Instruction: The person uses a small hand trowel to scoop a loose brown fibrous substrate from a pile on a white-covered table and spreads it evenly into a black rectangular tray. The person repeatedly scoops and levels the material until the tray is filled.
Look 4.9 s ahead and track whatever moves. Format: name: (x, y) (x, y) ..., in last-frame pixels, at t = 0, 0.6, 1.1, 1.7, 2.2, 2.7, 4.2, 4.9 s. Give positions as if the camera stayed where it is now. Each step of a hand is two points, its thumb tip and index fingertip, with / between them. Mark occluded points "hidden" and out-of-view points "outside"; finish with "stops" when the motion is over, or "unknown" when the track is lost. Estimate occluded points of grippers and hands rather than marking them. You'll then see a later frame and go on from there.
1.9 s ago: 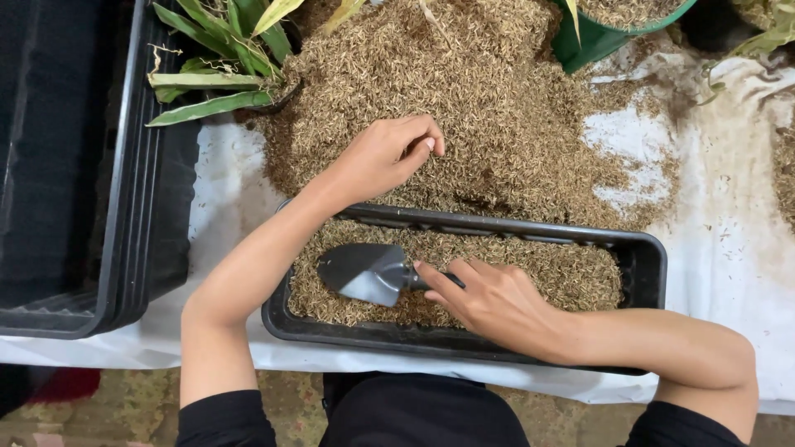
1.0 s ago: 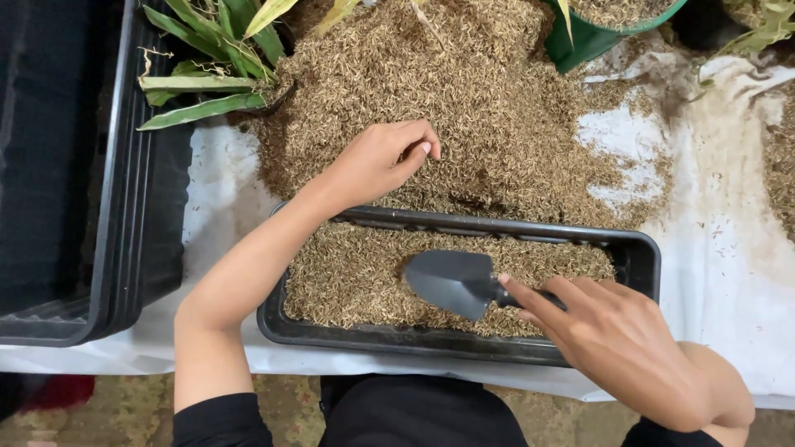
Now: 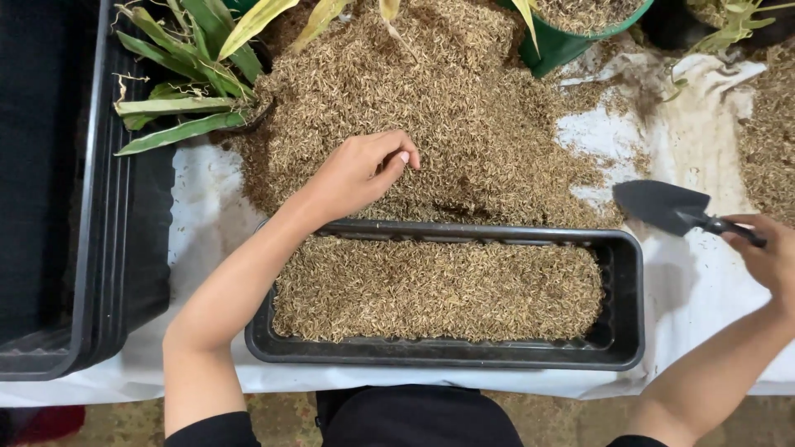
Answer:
small black hand trowel: (673, 209) (569, 161) (606, 152) (609, 216) (522, 260) (552, 285) (580, 137) (617, 154)
right hand: (720, 230)/(721, 216) (563, 165)/(567, 154) (613, 158)/(617, 147) (617, 230)/(619, 207) (576, 272)/(579, 253) (621, 310)/(610, 276) (580, 140)/(582, 128) (631, 162)/(631, 146)

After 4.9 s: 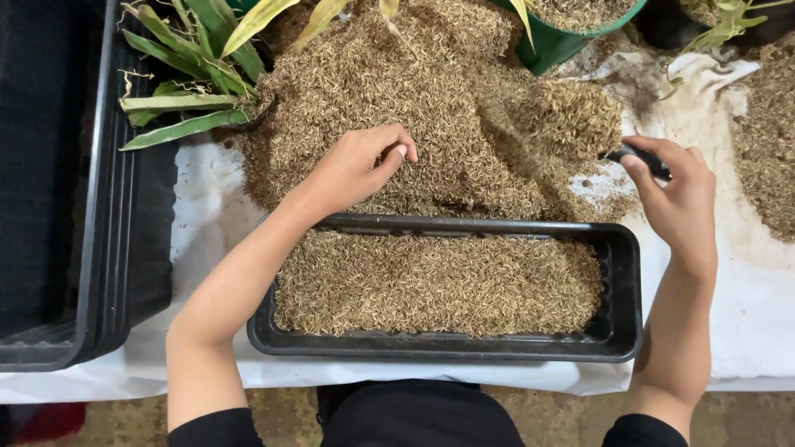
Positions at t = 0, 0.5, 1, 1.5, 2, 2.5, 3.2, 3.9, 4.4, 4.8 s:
small black hand trowel: (612, 150) (512, 248) (460, 264) (436, 272) (359, 269) (348, 262) (418, 288) (467, 296) (569, 279) (544, 307)
right hand: (625, 158)/(625, 143) (530, 261)/(525, 237) (494, 273)/(501, 255) (486, 274)/(489, 258) (409, 276)/(411, 255) (399, 295)/(399, 267) (481, 309)/(469, 278) (536, 318)/(517, 287) (640, 296)/(622, 266) (625, 322)/(607, 293)

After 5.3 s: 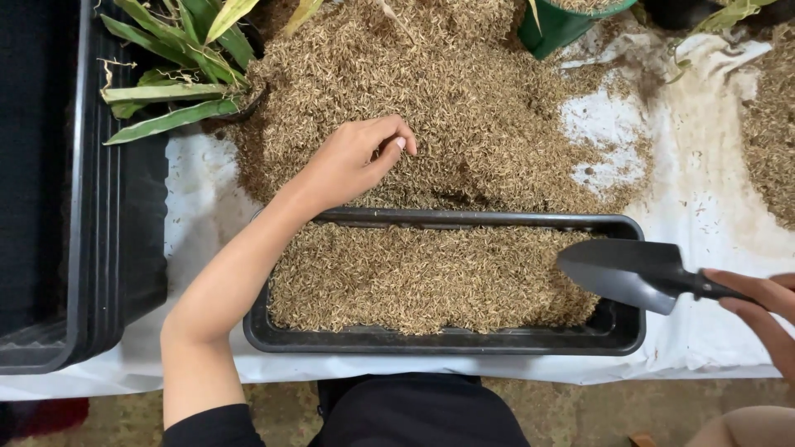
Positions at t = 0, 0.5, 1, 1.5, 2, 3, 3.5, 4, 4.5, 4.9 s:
small black hand trowel: (640, 274) (658, 306) (599, 269) (522, 278) (478, 261) (617, 187) (560, 157) (591, 141) (611, 141) (505, 219)
left hand: (401, 147)/(413, 154) (400, 148)/(412, 155) (400, 149)/(412, 155) (400, 148)/(413, 154) (400, 148)/(412, 155) (403, 149)/(416, 156) (401, 149)/(411, 158) (403, 148)/(415, 154) (399, 143)/(412, 149) (391, 133)/(403, 141)
right hand: (731, 297)/(713, 270) (747, 309)/(722, 291) (680, 289)/(661, 254) (606, 290)/(576, 266) (550, 250)/(518, 249) (658, 205)/(658, 192) (555, 158)/(554, 147) (597, 142)/(598, 132) (624, 148)/(623, 134) (531, 230)/(523, 201)

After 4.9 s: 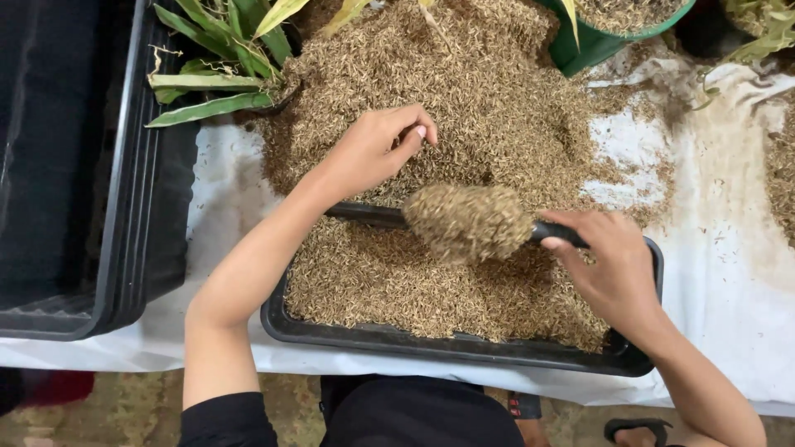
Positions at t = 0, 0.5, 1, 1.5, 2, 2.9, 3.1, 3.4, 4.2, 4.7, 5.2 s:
small black hand trowel: (524, 230) (397, 252) (368, 246) (360, 302) (412, 270) (663, 153) (588, 126) (582, 133) (634, 131) (616, 201) (522, 268)
left hand: (420, 136)/(432, 145) (419, 140)/(428, 149) (421, 141)/(430, 149) (427, 144)/(436, 153) (429, 147)/(440, 155) (431, 151)/(443, 158) (429, 148)/(440, 158) (426, 149)/(436, 159) (426, 147)/(437, 155) stops
right hand: (549, 242)/(543, 213) (428, 261)/(428, 243) (423, 266)/(421, 248) (414, 307)/(416, 286) (494, 272)/(464, 265) (706, 171)/(715, 162) (598, 134)/(601, 124) (581, 137)/(581, 129) (646, 133)/(643, 124) (631, 211)/(629, 190) (548, 277)/(546, 258)

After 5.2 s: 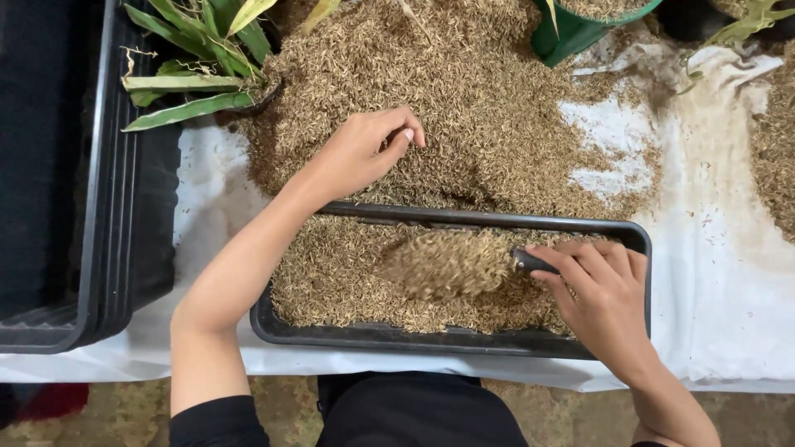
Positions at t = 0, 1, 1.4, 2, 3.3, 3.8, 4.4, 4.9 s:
small black hand trowel: (512, 260) (472, 258) (413, 248) (481, 321) (509, 263) (531, 328) (532, 334) (561, 301)
right hand: (538, 267)/(535, 248) (533, 270)/(530, 245) (470, 266)/(473, 242) (551, 328)/(538, 301) (561, 299)/(558, 270) (606, 360)/(592, 324) (594, 355)/(578, 327) (617, 336)/(611, 311)

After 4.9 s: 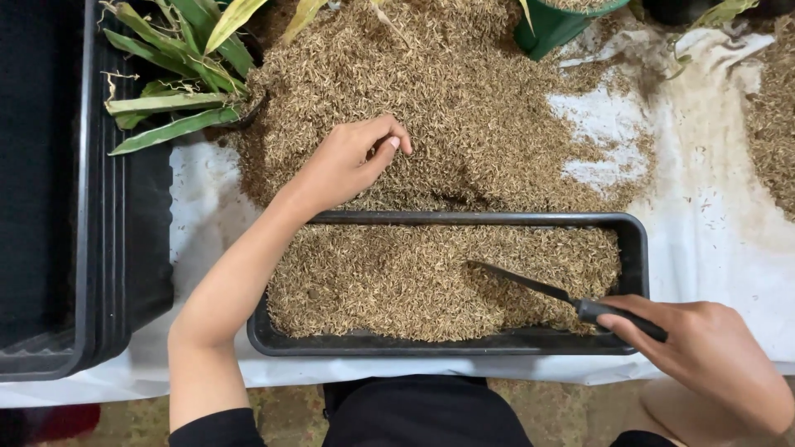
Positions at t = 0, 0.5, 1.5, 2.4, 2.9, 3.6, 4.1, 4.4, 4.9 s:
small black hand trowel: (559, 296) (641, 264) (562, 153) (606, 139) (603, 138) (600, 136) (598, 137) (593, 138) (590, 139)
right hand: (617, 328)/(610, 303) (704, 303)/(691, 281) (558, 159)/(561, 144) (612, 148)/(617, 130) (608, 148)/(613, 130) (607, 144)/(612, 126) (606, 145)/(611, 128) (604, 147)/(607, 129) (600, 148)/(603, 131)

